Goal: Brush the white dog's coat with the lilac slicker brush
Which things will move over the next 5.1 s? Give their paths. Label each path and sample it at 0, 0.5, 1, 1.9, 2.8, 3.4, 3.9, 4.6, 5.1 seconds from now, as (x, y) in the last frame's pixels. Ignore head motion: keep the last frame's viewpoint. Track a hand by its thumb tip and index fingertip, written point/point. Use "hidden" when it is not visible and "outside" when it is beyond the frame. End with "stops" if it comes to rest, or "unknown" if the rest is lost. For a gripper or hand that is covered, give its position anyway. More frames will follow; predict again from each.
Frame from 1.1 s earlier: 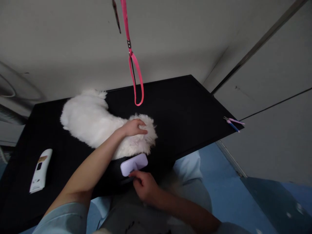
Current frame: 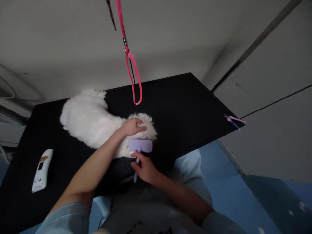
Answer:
lilac slicker brush: (140, 148) (137, 157) (136, 163) (139, 157) (152, 143) (131, 148) (136, 154) (143, 161) (152, 140)
left hand: (146, 129)/(144, 126) (146, 129)/(144, 126) (144, 125)/(143, 129) (142, 124)/(142, 127) (142, 125)/(138, 127) (143, 124)/(140, 125) (134, 128)/(134, 126) (142, 127)/(138, 131) (142, 123)/(135, 128)
right hand: (132, 172)/(129, 164) (129, 175)/(127, 166) (126, 176)/(127, 173) (133, 169)/(138, 167) (152, 151)/(151, 150) (139, 153)/(136, 156) unknown

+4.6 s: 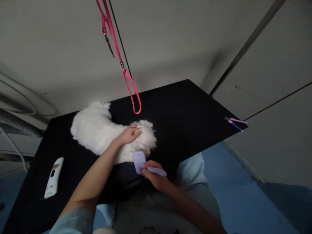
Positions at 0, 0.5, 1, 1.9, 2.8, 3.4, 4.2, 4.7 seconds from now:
lilac slicker brush: (142, 164) (151, 143) (131, 176) (135, 164) (130, 170) (128, 169) (132, 165) (138, 159)
left hand: (141, 132)/(138, 136) (141, 128)/(135, 133) (146, 137)/(145, 134) (144, 138)/(144, 137) (143, 138)/(142, 139) (141, 133)/(137, 139) (139, 133)/(141, 137) (138, 131)/(141, 135)
right hand: (143, 165)/(144, 166) (147, 154)/(145, 153) (129, 181)/(133, 182) (127, 170)/(130, 170) (124, 172)/(127, 174) (124, 170)/(126, 173) (126, 166)/(128, 169) (128, 170)/(131, 173)

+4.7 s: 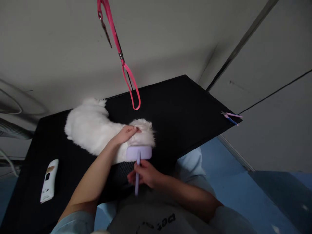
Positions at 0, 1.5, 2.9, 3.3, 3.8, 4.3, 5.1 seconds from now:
lilac slicker brush: (139, 157) (156, 168) (155, 165) (156, 170) (152, 156) (144, 172) (144, 158)
left hand: (138, 129)/(140, 133) (143, 134)/(139, 130) (144, 131)/(140, 134) stops
right hand: (130, 168)/(133, 171) (155, 169)/(155, 171) (151, 172)/(153, 174) (153, 175)/(155, 176) (152, 171)/(153, 172) (140, 171)/(140, 174) (142, 170)/(143, 166)

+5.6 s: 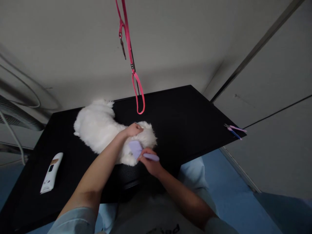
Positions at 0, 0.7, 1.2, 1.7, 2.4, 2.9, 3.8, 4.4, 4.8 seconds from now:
lilac slicker brush: (138, 151) (138, 151) (150, 146) (156, 141) (137, 153) (150, 143) (160, 137) (137, 150) (140, 143)
right hand: (142, 159)/(143, 159) (146, 155)/(141, 156) (148, 152)/(141, 153) (151, 149)/(147, 151) (142, 157)/(138, 160) (148, 154)/(142, 156) (164, 144)/(159, 149) (148, 139)/(148, 146) (149, 134)/(150, 141)

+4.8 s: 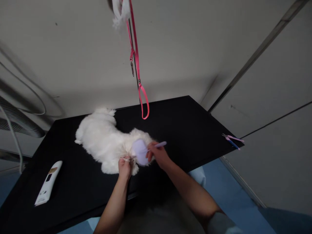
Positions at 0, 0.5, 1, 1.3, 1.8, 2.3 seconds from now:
lilac slicker brush: (142, 151) (144, 148) (147, 145) (148, 142) (143, 143) (136, 141)
left hand: (131, 154)/(131, 160) (130, 154)/(131, 156) (133, 153)/(133, 157) (135, 155)/(135, 154) stops
right hand: (151, 143)/(152, 150) (150, 144)/(151, 148) (150, 142)/(151, 146) (149, 138)/(150, 142) (143, 133)/(144, 138) (140, 132)/(143, 134)

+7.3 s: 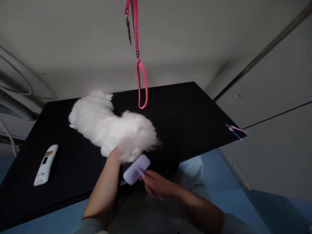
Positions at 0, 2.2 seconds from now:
lilac slicker brush: (138, 171) (141, 147)
right hand: (142, 172)/(141, 175) (140, 164)/(139, 167)

